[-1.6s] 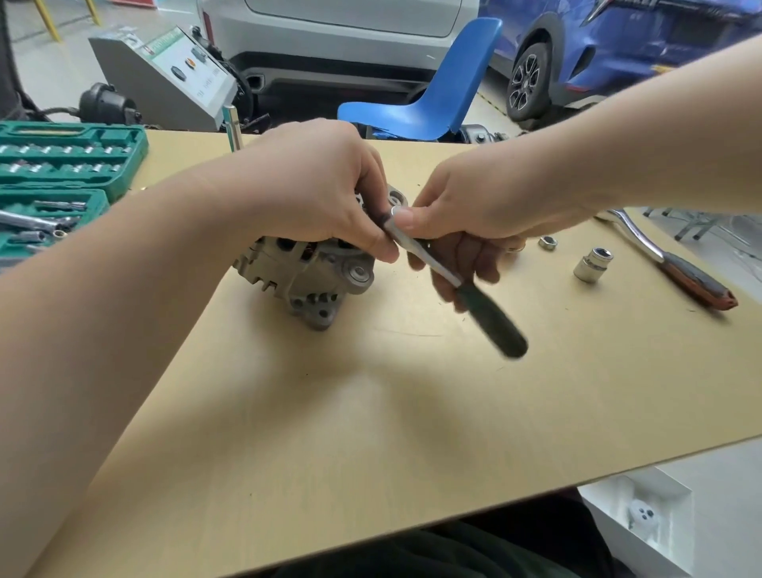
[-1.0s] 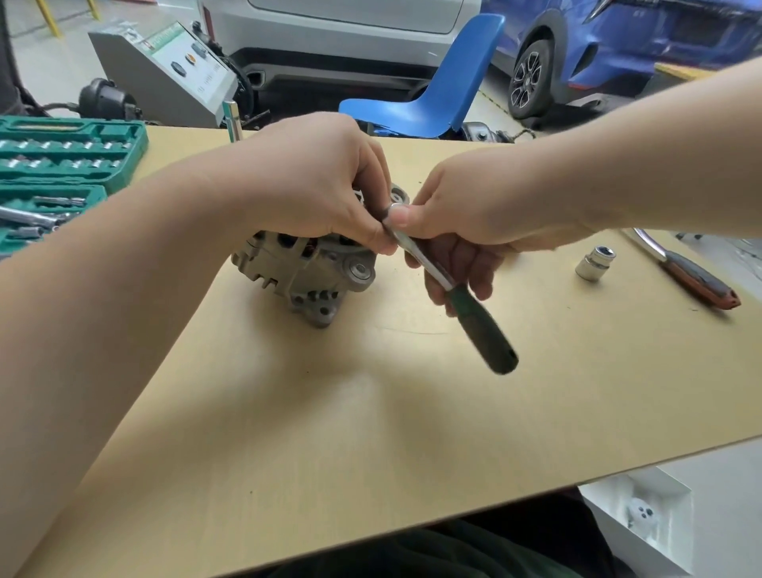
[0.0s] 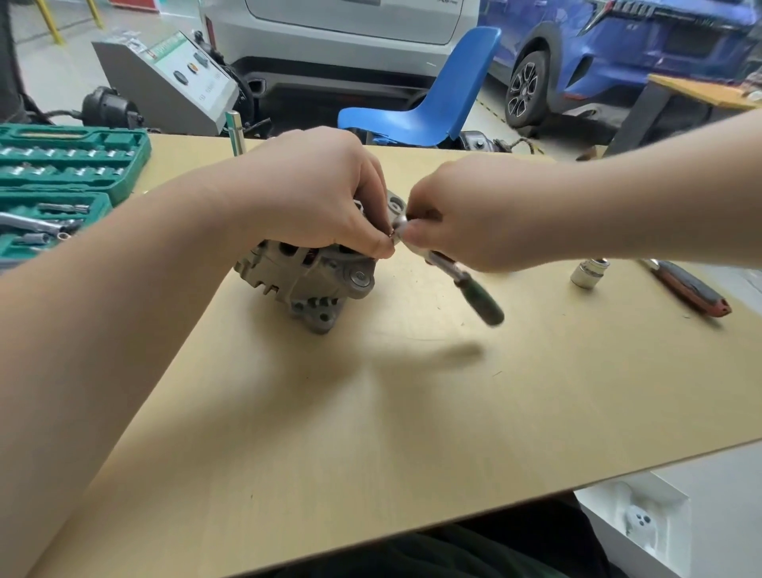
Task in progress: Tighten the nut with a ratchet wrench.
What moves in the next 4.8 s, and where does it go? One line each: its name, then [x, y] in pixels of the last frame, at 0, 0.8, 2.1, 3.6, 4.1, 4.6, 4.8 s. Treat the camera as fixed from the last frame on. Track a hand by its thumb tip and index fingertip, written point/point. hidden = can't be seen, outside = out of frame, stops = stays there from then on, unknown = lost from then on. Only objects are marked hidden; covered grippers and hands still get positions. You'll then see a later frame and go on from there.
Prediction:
small ratchet wrench with green handle: [458, 277] [448, 298] [406, 221] [433, 293] [429, 294] [433, 299] [405, 229]
left hand: [410, 249]/[399, 247] [409, 253]/[386, 246] [351, 218]/[398, 197] [388, 259]/[401, 194] [385, 254]/[400, 190] [390, 258]/[398, 189] [386, 256]/[397, 195]
right hand: [398, 220]/[427, 240] [368, 239]/[407, 249] [403, 245]/[419, 225] [368, 238]/[406, 240] [367, 232]/[405, 241] [370, 241]/[412, 248] [398, 246]/[410, 226]

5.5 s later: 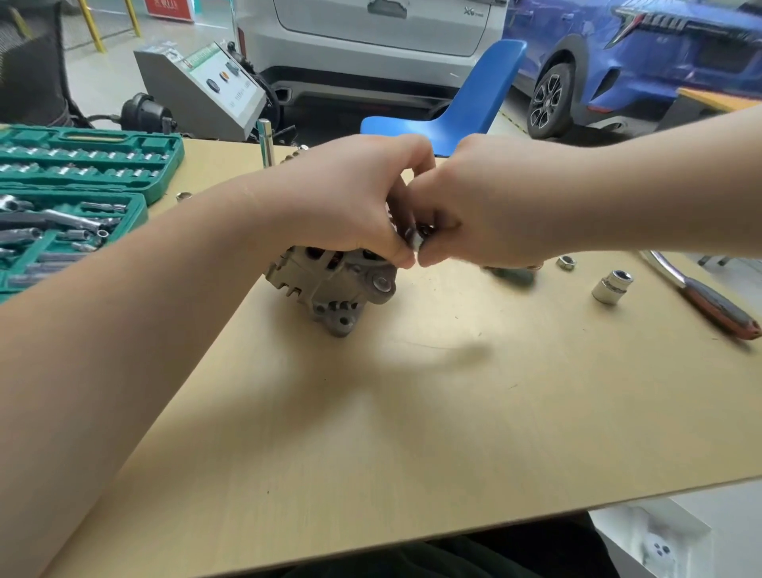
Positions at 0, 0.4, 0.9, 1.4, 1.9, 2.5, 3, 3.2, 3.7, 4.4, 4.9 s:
small ratchet wrench with green handle: [476, 255] [422, 241] [419, 242] [422, 238] [421, 236] [458, 315] [455, 311] [421, 244] [421, 245] [462, 317] [469, 306]
right hand: [414, 251]/[433, 232] [435, 241]/[421, 227] [433, 243]/[428, 231] [431, 244]/[429, 229] [421, 244]/[429, 227] [402, 252]/[444, 262] [394, 251]/[436, 259] [432, 244]/[424, 229] [431, 247]/[422, 232] [400, 252]/[433, 256] [398, 251]/[431, 250]

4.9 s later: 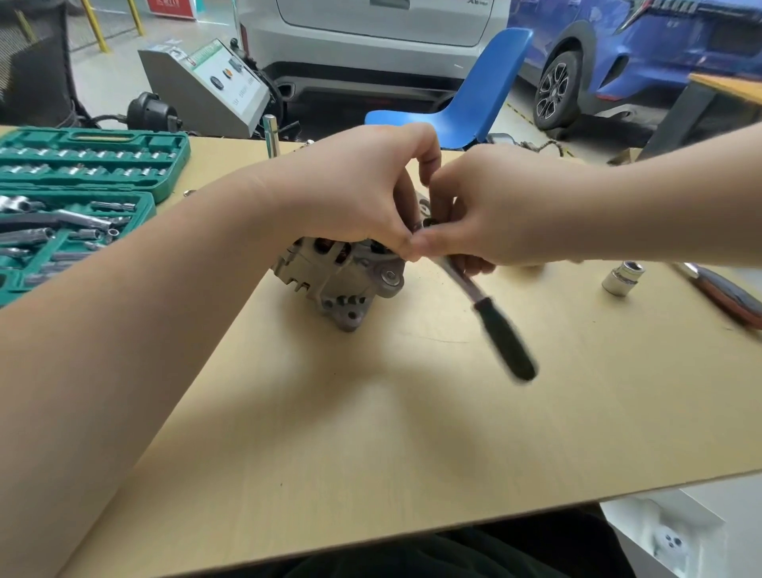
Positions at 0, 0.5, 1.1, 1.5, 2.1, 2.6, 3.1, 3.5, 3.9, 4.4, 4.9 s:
small ratchet wrench with green handle: [479, 299] [485, 296] [448, 303] [480, 253] [460, 297] [465, 308] [481, 308] [475, 312] [477, 322] [472, 331] [473, 331]
left hand: [420, 254]/[428, 184] [424, 260]/[436, 186] [415, 262]/[436, 190] [425, 261]/[440, 184] [415, 256]/[431, 225] [416, 257]/[437, 213] [393, 209]/[436, 204] [404, 207]/[438, 208] [422, 248]/[413, 248] [428, 253]/[420, 253] [426, 252]/[421, 257]
right hand: [407, 245]/[439, 243] [415, 245]/[441, 240] [399, 228]/[432, 238] [426, 241]/[433, 225] [446, 292]/[443, 274] [429, 235]/[440, 252] [436, 234]/[426, 252] [440, 232]/[429, 257] [463, 247]/[457, 263] [453, 255]/[446, 270] [452, 256]/[443, 271]

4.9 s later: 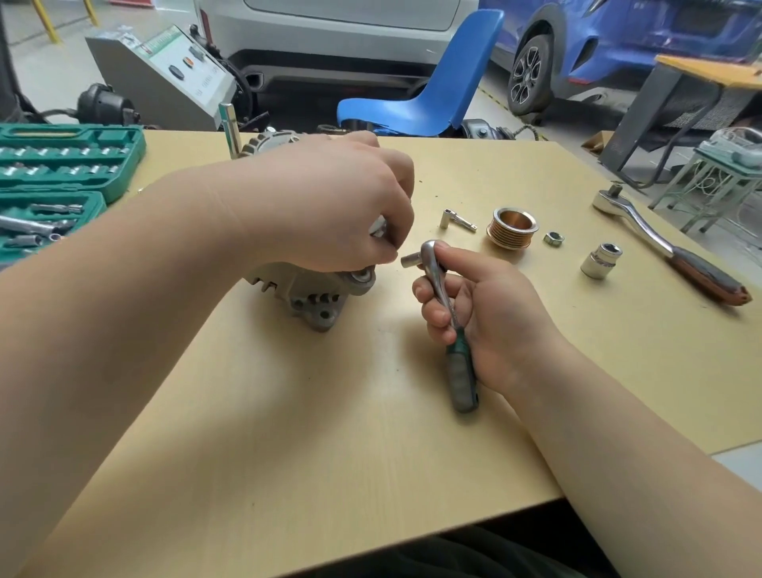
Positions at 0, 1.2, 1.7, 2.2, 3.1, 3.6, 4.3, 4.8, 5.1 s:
small ratchet wrench with green handle: [454, 324] [451, 324] [434, 259] [434, 260] [439, 238] [438, 236] [440, 233] [436, 235] [447, 237]
grey metal alternator: [319, 247] [317, 226] [315, 226] [312, 226] stops
left hand: [400, 244]/[395, 249] [399, 217]/[397, 200] [430, 116]/[389, 168] [377, 88]/[347, 140] [364, 83]/[352, 140] [360, 83]/[350, 138] [362, 92]/[334, 135] [362, 92]/[343, 141] [363, 95]/[345, 141]
right hand: [428, 246]/[420, 263] [391, 250]/[381, 262] [387, 247]/[378, 240] [392, 244]/[383, 244] [380, 238]/[394, 226] [377, 242]/[392, 226] [381, 249]/[394, 228] [376, 242]/[392, 227] [389, 242]/[399, 209]

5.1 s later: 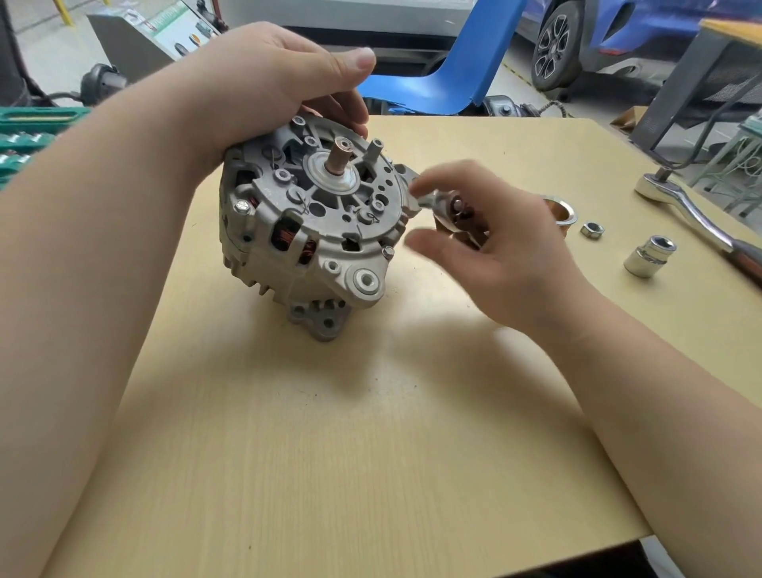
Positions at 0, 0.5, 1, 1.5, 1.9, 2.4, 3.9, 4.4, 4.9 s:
small ratchet wrench with green handle: [474, 235] [463, 242] [468, 211] [471, 292] [479, 316] [460, 295] [447, 205] [433, 217] [423, 218]
grey metal alternator: [312, 222] [314, 224] [314, 226] [315, 227] [310, 234] [315, 245] [309, 247] stops
left hand: [375, 63]/[355, 121] [372, 62]/[359, 121] [379, 67]/[363, 124] [385, 87]/[367, 123] [346, 131]/[342, 122] [280, 110]/[292, 93] [357, 135]/[365, 138] [356, 140]/[357, 154] [361, 139]/[361, 150]
right hand: [405, 241]/[417, 201] [415, 257]/[405, 214] [411, 257]/[387, 199] [393, 267]/[423, 243] [396, 226]/[435, 235] [439, 226]/[434, 241] [436, 210]/[411, 201] [423, 223]/[425, 216] [415, 219]/[435, 230]

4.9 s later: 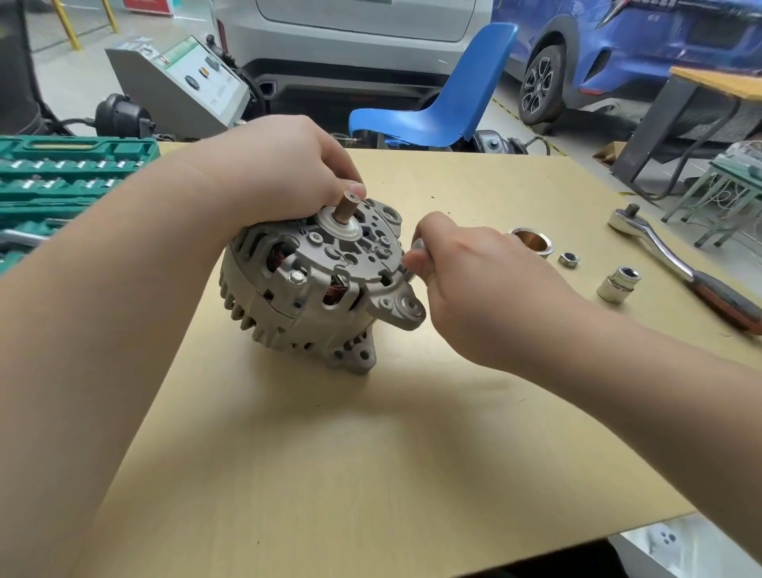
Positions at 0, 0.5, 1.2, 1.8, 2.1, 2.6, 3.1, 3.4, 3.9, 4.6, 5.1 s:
small ratchet wrench with green handle: [418, 250] [472, 222] [503, 283] stops
grey metal alternator: [314, 277] [317, 275] [318, 275] [313, 268] [313, 259] [307, 254] [310, 262] [329, 271] [324, 269] [331, 259] [330, 244]
left hand: [364, 180]/[364, 189] [369, 158]/[378, 166] [371, 215]/[360, 212] [323, 140]/[341, 156] [228, 150]/[277, 172] [228, 153]/[280, 166] [237, 180]/[273, 175] [254, 193]/[287, 184] [245, 182]/[289, 184] [238, 185]/[284, 177] [259, 193]/[297, 196]
right hand: [411, 250]/[428, 260] [441, 223]/[448, 225] [463, 269]/[452, 253] [373, 261]/[352, 262] [403, 199]/[375, 236] [390, 205]/[363, 231] [373, 216]/[357, 235] [385, 210]/[381, 229] [386, 205]/[375, 223] [384, 188]/[407, 195] [365, 183]/[390, 170]

